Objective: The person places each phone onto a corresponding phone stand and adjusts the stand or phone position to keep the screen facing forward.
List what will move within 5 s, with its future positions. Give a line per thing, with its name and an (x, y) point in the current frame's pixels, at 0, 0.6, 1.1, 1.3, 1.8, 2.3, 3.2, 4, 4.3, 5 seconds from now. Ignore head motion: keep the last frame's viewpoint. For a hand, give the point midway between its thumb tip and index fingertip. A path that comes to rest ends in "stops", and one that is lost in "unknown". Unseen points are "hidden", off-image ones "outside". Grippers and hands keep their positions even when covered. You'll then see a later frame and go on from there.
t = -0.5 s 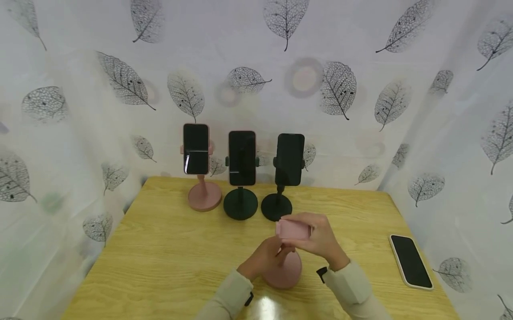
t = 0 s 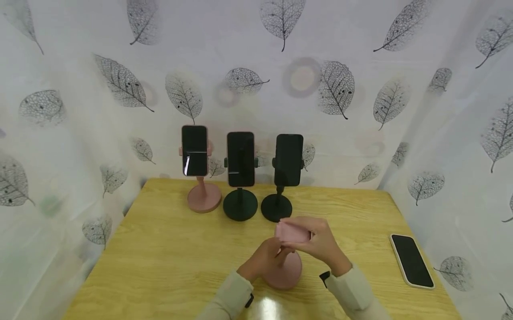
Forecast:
pink phone stand: (286, 257) (287, 255) (287, 255) (287, 255) (287, 255) (287, 254) (273, 243) (274, 241) (274, 242) (270, 244)
phone in white case: (412, 261) (412, 261) (398, 258) (394, 258) (375, 238) (372, 237) (373, 241) (337, 243) (326, 228) (274, 227)
left hand: (294, 252) (293, 253) (293, 252) (293, 252) (293, 251) (293, 251) (280, 238) (281, 238) (282, 237) (278, 235)
right hand: (283, 234) (370, 220) unknown

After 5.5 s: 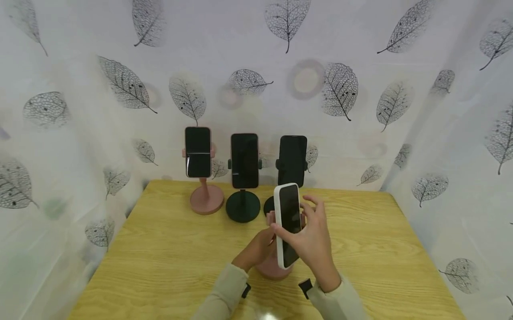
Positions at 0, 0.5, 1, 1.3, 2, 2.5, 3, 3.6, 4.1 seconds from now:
left hand: (282, 234) (279, 227) (272, 223) stops

